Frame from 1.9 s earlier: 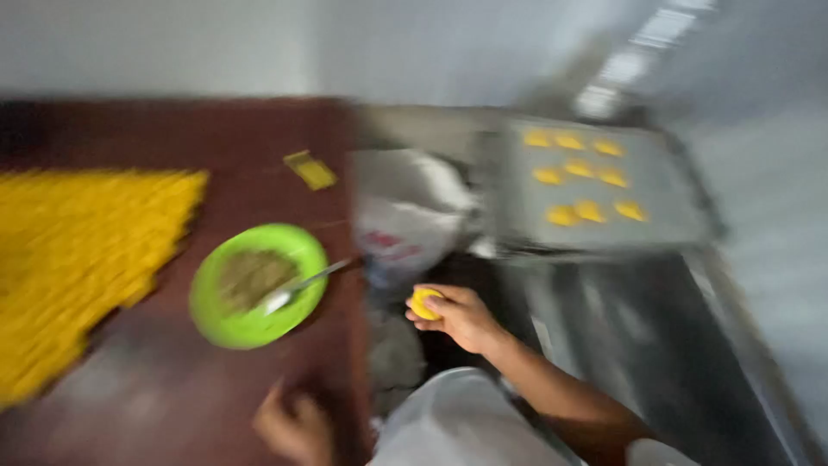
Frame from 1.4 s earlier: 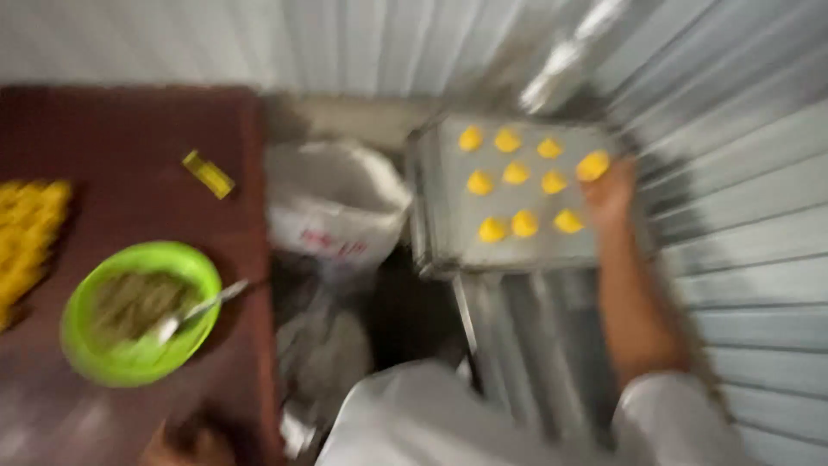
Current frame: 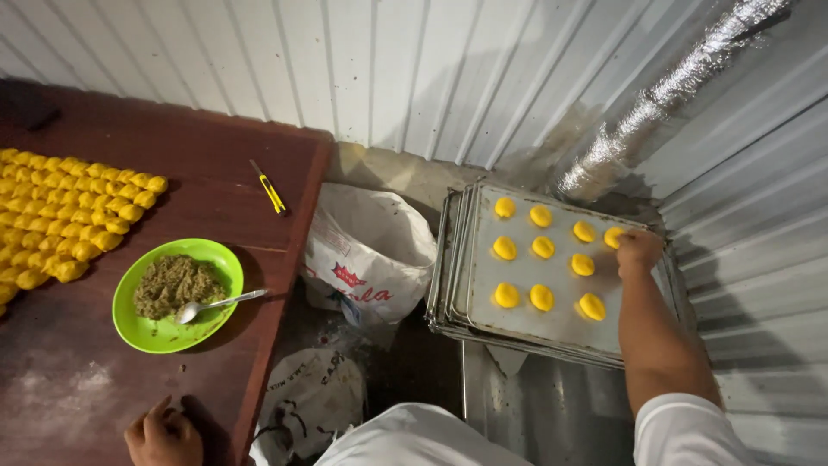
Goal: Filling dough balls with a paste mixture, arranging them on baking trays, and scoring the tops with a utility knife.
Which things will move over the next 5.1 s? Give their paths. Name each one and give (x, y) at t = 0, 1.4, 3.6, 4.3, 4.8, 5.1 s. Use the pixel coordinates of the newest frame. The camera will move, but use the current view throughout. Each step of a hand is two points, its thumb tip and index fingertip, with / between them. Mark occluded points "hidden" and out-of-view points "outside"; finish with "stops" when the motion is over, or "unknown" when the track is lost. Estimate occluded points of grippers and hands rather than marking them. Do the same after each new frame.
left hand: (169, 419)/(165, 403) (175, 418)/(170, 400) (12, 307)/outside (105, 428)/(82, 420) (133, 381)/(88, 369) (148, 373)/(101, 357)
right hand: (623, 237)/(625, 240) (595, 254)/(605, 250) unknown

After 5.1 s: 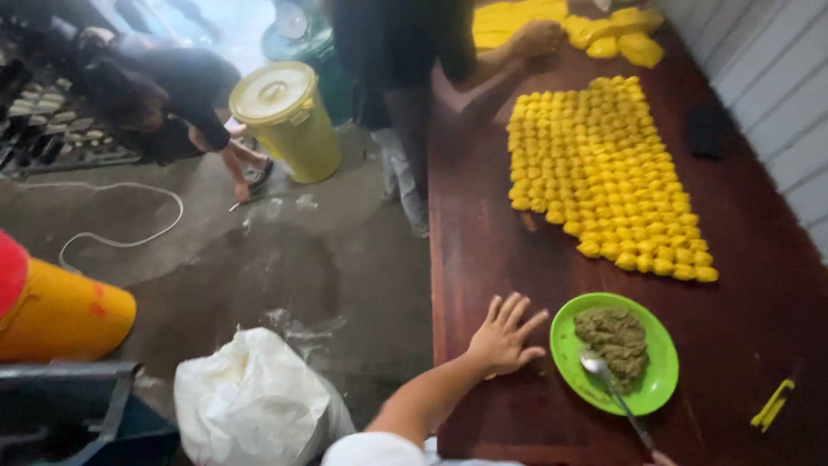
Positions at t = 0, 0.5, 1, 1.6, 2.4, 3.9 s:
yellow dough ball: hidden hidden (493, 356) (501, 371) (499, 371) (570, 362)
metal spoon: (618, 399) (614, 385) (618, 367) (637, 352) (608, 352) (604, 366)
left hand: (542, 356)/(544, 315) (535, 345)/(536, 306) (497, 358)/(493, 345) (499, 364)/(499, 352) (493, 366)/(492, 354) (560, 394)/(562, 340)

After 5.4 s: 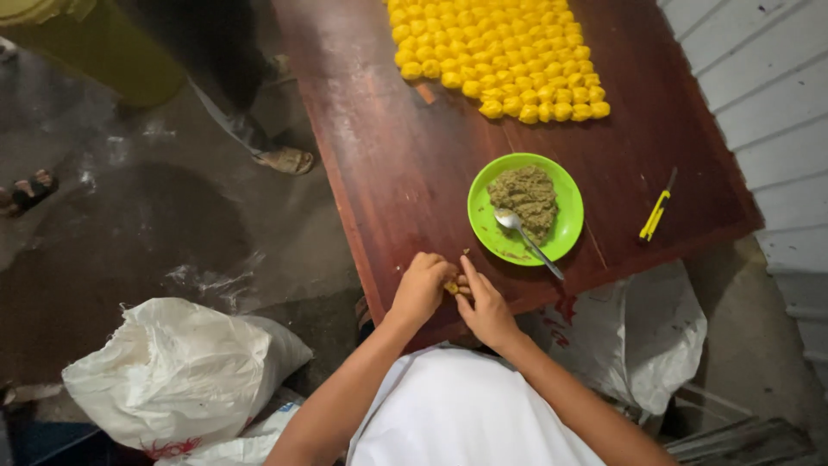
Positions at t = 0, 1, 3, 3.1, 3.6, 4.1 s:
yellow dough ball: (452, 285) (443, 280) hidden hidden outside outside
left hand: (448, 279)/(455, 275) (418, 264)/(420, 251) (414, 207)/(418, 186) (418, 201)/(421, 181) (528, 327)/(551, 316) outside
right hand: (461, 298)/(464, 256) (445, 281)/(442, 260) unknown

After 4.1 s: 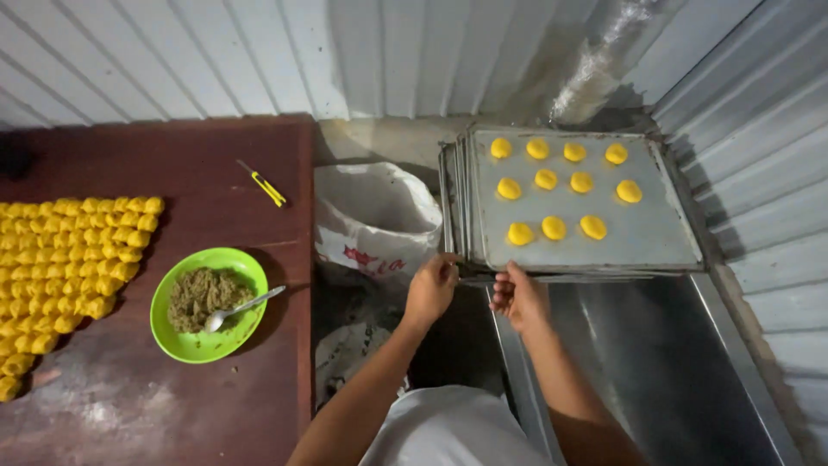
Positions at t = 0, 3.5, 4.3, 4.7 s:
left hand: (457, 272)/(457, 263) outside outside outside
right hand: (511, 264)/(502, 277) (359, 356)/(357, 355) (314, 272)/(309, 274) (275, 264)/(271, 259)

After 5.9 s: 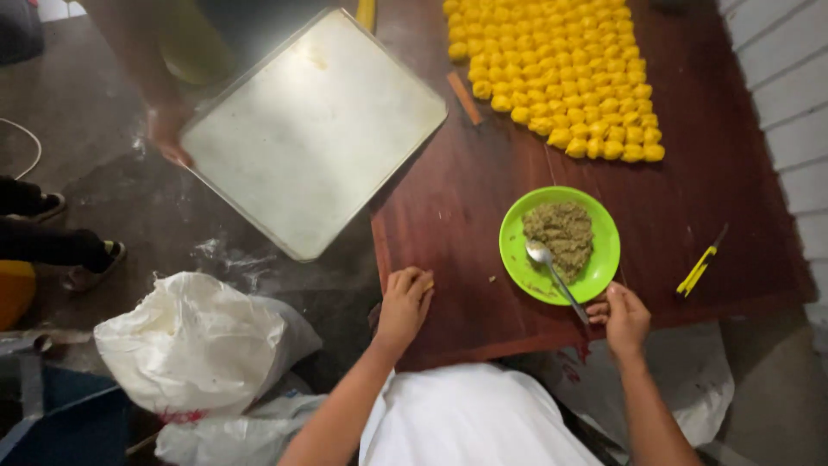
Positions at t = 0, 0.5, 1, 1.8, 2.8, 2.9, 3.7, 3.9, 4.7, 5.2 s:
yellow dough ball: hidden hidden hidden (450, 291) (511, 279) (511, 279) (526, 330) (508, 338) (454, 310) (454, 310)
metal spoon: (556, 277) (556, 277) (565, 276) (579, 292) (539, 283) (543, 284) (564, 296) stops
left hand: (431, 288)/(431, 277) (484, 269)/(481, 225) (458, 256)/(453, 236) (446, 279)/(446, 272) (499, 266)/(512, 261) (498, 265)/(512, 260) (529, 351)/(537, 313) (514, 353)/(516, 324) (453, 335)/(447, 294) (445, 319)/(449, 296)
right hand: (614, 291)/(609, 286) (625, 294)/(619, 293) (577, 291)/(581, 293) (606, 329)/(600, 304) (586, 326)/(565, 299) (591, 327)/(573, 299) (538, 333)/(542, 319) (517, 352)/(523, 329) (462, 327)/(460, 297) (465, 323)/(463, 300)

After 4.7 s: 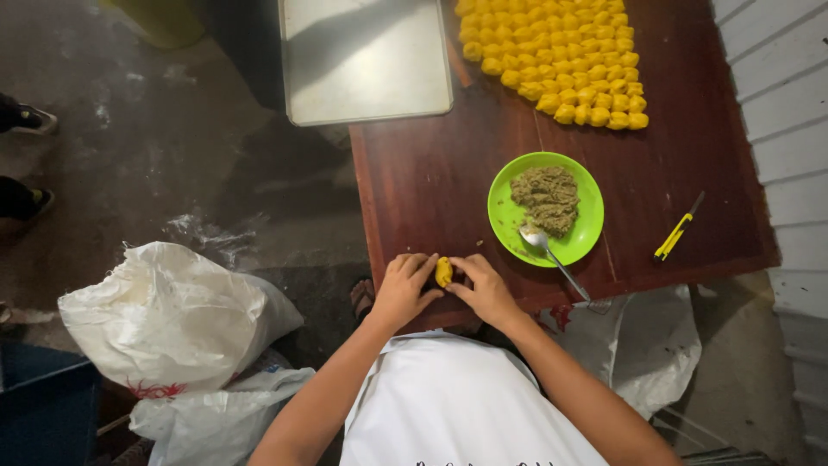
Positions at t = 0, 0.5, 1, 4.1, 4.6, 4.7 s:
left hand: (442, 296)/(437, 255) (434, 280)/(439, 256) (444, 278)/(442, 271) unknown
right hand: (451, 289)/(450, 259) (454, 285)/(453, 262) (451, 282)/(445, 267) outside unknown

